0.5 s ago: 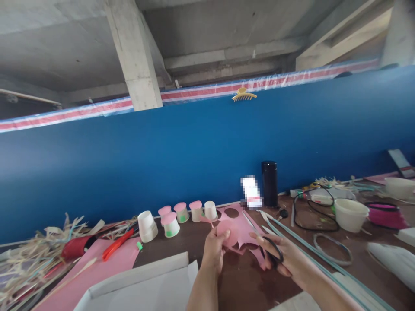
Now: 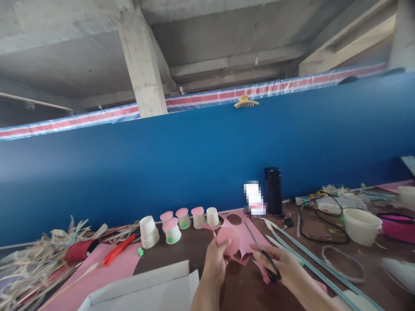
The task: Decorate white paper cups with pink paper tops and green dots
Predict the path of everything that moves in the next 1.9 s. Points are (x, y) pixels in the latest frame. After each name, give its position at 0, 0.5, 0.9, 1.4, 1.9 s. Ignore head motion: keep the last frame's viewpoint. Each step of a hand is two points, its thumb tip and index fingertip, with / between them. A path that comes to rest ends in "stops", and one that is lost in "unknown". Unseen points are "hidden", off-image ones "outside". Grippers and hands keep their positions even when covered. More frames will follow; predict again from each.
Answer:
black-handled scissors: (260, 250) (255, 258) stops
right hand: (253, 250)/(246, 247) (247, 261)/(244, 264) (247, 261)/(247, 268) (247, 260)/(246, 266) (247, 261)/(245, 264)

